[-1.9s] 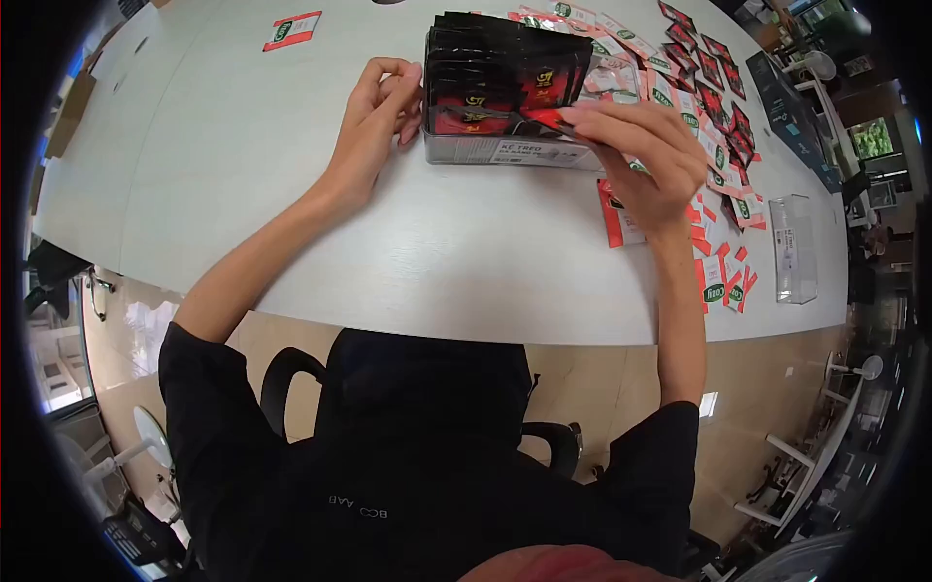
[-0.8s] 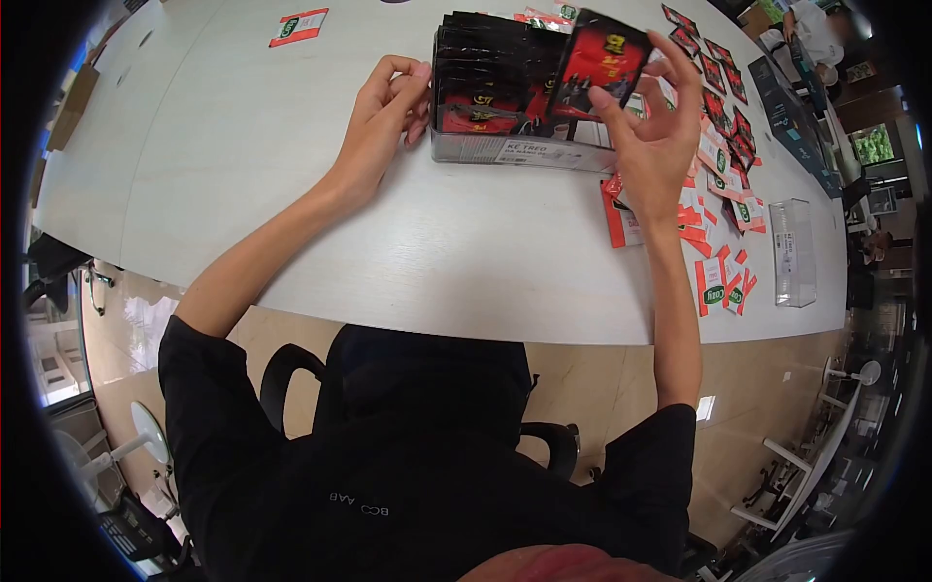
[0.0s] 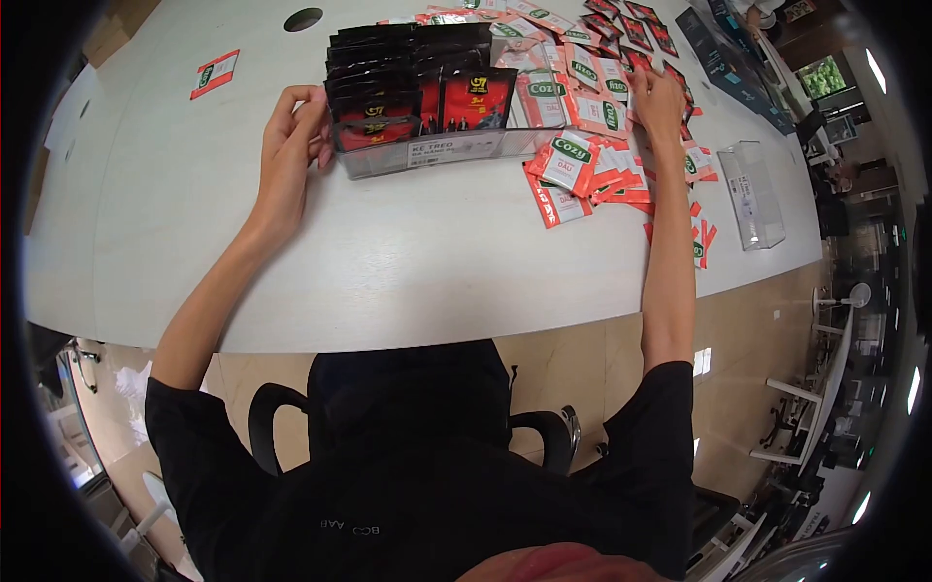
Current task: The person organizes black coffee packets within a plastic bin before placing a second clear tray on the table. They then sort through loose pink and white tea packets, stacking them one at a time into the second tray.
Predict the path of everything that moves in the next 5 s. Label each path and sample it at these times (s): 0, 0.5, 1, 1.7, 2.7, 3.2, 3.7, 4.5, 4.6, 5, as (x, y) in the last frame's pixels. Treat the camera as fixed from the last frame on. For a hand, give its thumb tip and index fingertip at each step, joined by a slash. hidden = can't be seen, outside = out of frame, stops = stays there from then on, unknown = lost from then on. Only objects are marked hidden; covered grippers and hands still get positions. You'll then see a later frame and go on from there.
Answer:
black and red coffee packet: (639, 63) (646, 52) (532, 72) (500, 83) (468, 100) (456, 102) (464, 105) (458, 99) (451, 103) (449, 103)
right hand: (636, 68)/(638, 73) (655, 60)/(669, 55) (553, 79)/(545, 42) (516, 71)/(514, 68) (494, 95)/(499, 55) (486, 99)/(484, 53) (490, 109)/(488, 75) (484, 93)/(497, 56) (502, 79)/(516, 44) (676, 92)/(690, 87)

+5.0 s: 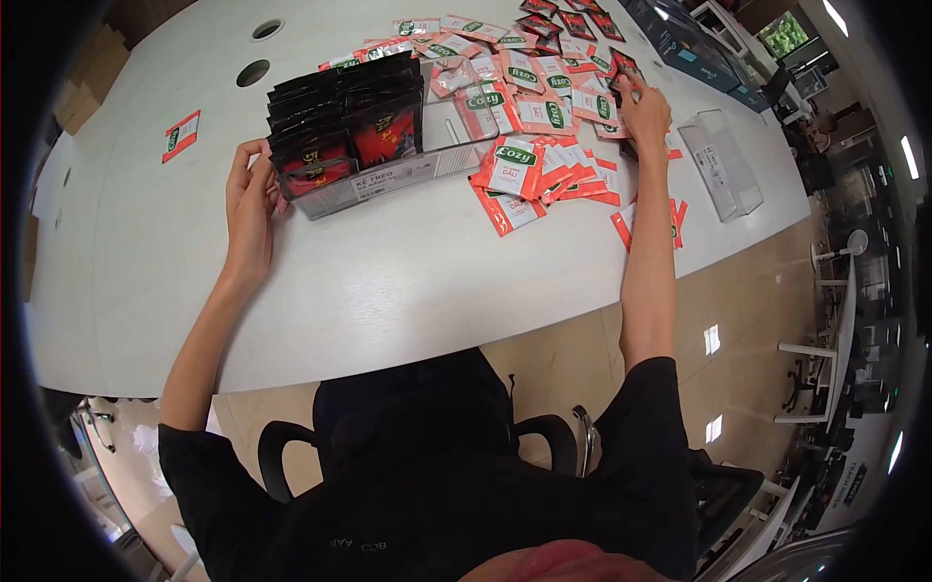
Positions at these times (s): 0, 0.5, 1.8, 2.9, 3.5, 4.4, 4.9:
black and red coffee packet: (623, 68) (629, 68) (625, 109) (644, 93) (627, 85) (399, 133) (422, 131)
right hand: (623, 77)/(636, 68) (615, 97)/(624, 82) (641, 102)/(638, 88) (630, 104)/(653, 90) (628, 94)/(639, 79) (433, 128)/(419, 106) (434, 119)/(424, 95)

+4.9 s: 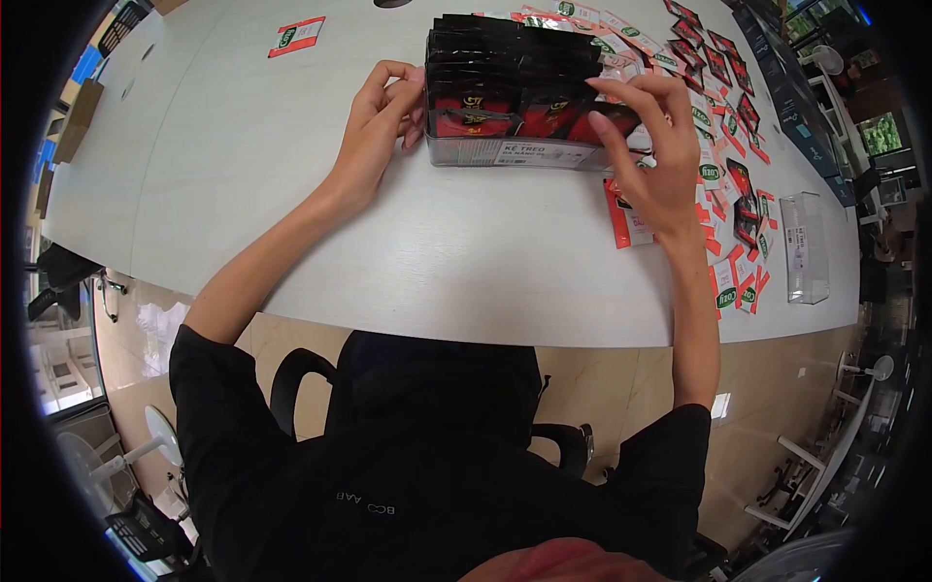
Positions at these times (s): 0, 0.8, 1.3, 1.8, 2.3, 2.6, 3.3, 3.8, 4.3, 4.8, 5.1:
black and red coffee packet: (603, 124) (564, 125) (558, 127) stops
black and red coffee packet: (738, 178) (738, 178) (738, 178) (739, 179) (739, 180) (772, 148) (594, 106) (573, 101) (561, 108) (572, 110) (559, 117)
right hand: (606, 114)/(610, 88) (603, 128)/(604, 113) (604, 137)/(607, 118) (722, 123)/(732, 109) (736, 180)/(756, 177) (767, 141)/(779, 141) (627, 121)/(630, 100) (626, 115)/(620, 90) (591, 135)/(580, 103) (568, 150)/(582, 112) (555, 155)/(577, 108)

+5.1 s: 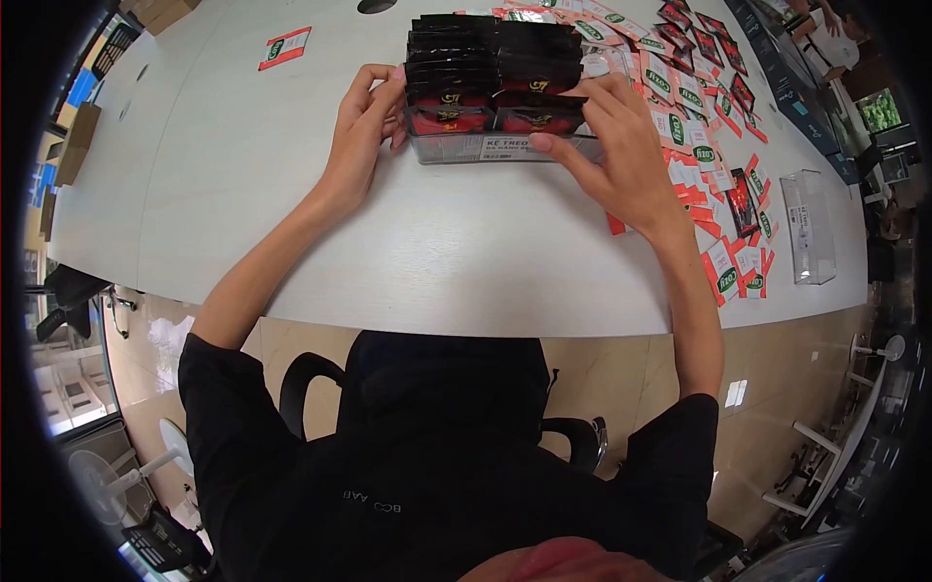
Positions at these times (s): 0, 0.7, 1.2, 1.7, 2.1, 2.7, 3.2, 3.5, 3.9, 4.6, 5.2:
black and red coffee packet: (741, 202) (741, 202) (741, 202) (743, 202) (763, 155) (649, 57) (663, 46) (622, 67) (613, 71) (600, 81) (600, 81)
right hand: (539, 145)/(558, 96) (542, 138)/(559, 100) (544, 138)/(557, 87) (752, 155)/(766, 148) (780, 142)/(786, 145) (690, 74)/(706, 64) (681, 76)/(702, 71) (645, 84)/(662, 62) (651, 81)/(663, 61) (568, 384)/(520, 400) (569, 577)/outside

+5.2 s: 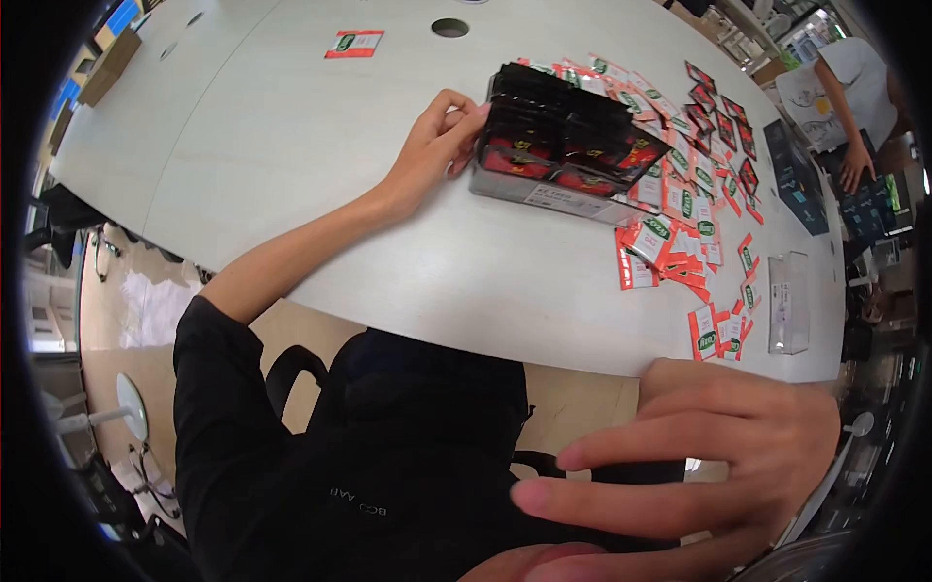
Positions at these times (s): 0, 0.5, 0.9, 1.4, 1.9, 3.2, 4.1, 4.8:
right hand: (613, 541)/(542, 547) (628, 541)/(579, 546) (591, 544)/(574, 526) (620, 546)/(602, 524) (624, 540)/(593, 541) (631, 532)/(583, 550) (607, 533)/(573, 528) (573, 513)/(556, 513)

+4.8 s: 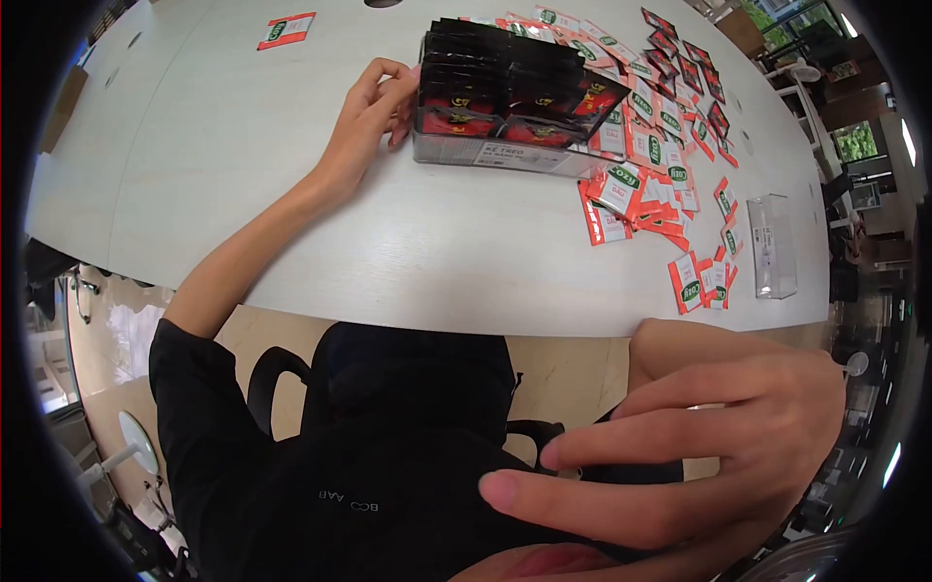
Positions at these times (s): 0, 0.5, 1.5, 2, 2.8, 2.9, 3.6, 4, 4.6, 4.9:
black and red coffee packet: (718, 119) (718, 119) (718, 119) (718, 119) (775, 145) (767, 140) (735, 82) (632, 70) (616, 86) (627, 82)
right hand: (557, 508)/(531, 518) (525, 515)/(422, 525) (741, 363)/(732, 303) (711, 143)/(725, 135) (702, 129)/(716, 122) (702, 132)/(713, 125) (734, 95)/(731, 85) (624, 102)/(658, 63) (617, 100)/(640, 78) (621, 92)/(641, 84)

